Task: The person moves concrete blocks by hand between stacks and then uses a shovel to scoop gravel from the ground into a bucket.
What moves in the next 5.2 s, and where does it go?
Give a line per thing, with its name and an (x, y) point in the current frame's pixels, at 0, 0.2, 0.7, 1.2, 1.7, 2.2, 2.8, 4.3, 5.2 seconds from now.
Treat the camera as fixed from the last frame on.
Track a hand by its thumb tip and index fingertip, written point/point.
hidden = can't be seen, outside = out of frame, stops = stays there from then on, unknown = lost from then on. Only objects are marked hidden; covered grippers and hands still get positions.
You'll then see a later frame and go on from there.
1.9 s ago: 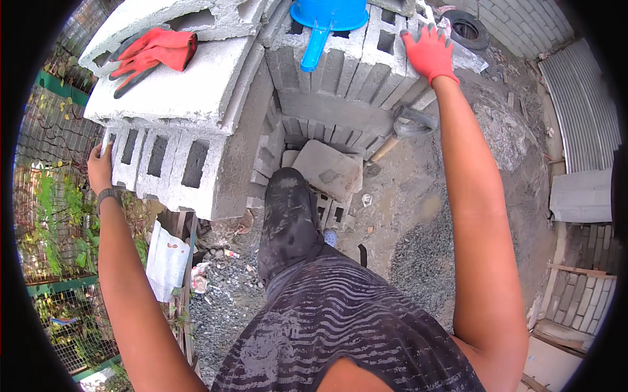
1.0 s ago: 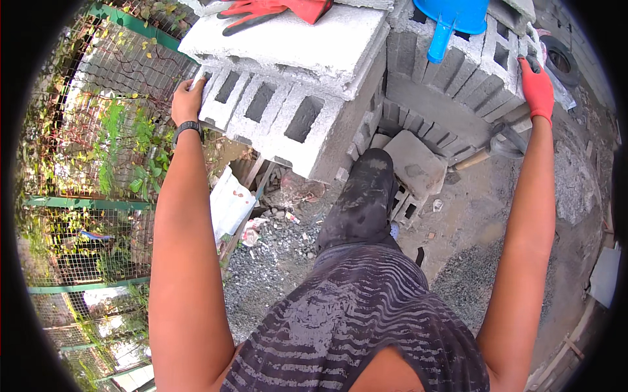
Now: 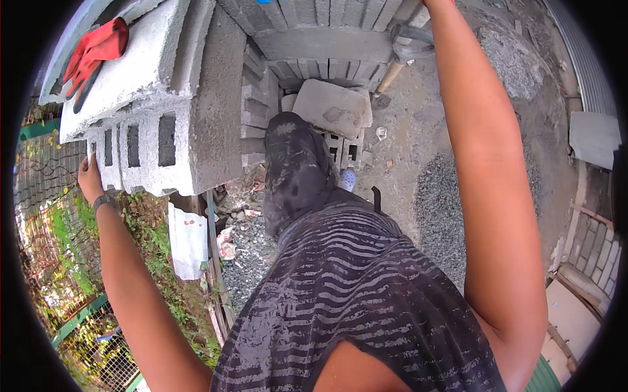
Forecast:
right hand: outside outside (378, 220)/(370, 223) (405, 189)/(403, 193) unknown

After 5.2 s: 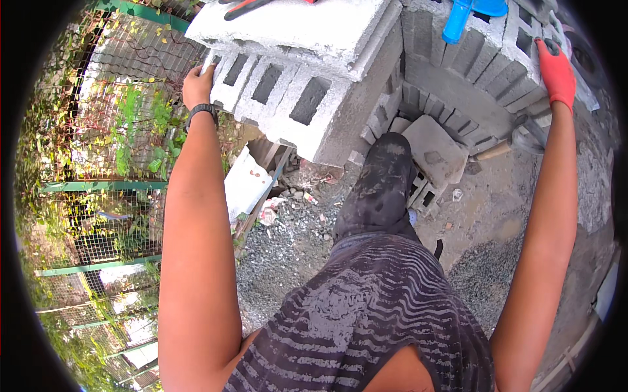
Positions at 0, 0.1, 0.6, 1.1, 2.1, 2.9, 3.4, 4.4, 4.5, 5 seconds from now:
right hand: (538, 38)/(550, 38) (539, 39)/(551, 40) (541, 40)/(550, 49) (542, 40)/(551, 53) (543, 40)/(553, 55) (541, 39)/(551, 54) (541, 38)/(550, 48) (541, 38)/(553, 56) stops

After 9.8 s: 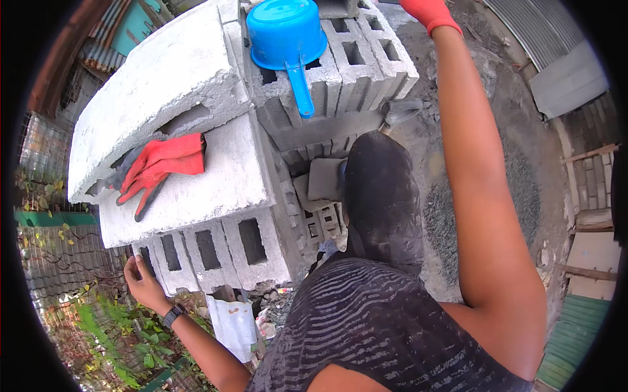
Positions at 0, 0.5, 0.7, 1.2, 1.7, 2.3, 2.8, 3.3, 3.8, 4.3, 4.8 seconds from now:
blue plastic water dipper: (287, 41) (287, 41) (287, 41) (287, 41) (287, 41) (287, 41) outside outside stops
right hand: outside (363, 35)/(381, 24) (363, 35)/(382, 27) (364, 37)/(383, 32) unknown

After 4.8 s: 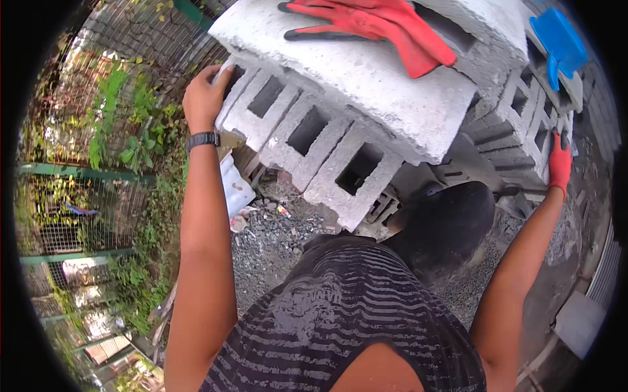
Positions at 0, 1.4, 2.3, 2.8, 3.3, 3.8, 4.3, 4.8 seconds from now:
left hand: (224, 73)/(214, 73) (225, 70)/(218, 70) (212, 71)/(212, 71) (220, 84)/(216, 72) (220, 83)/(215, 71) (220, 84)/(215, 71) (274, 71)/(262, 62) (272, 66)/(268, 64)

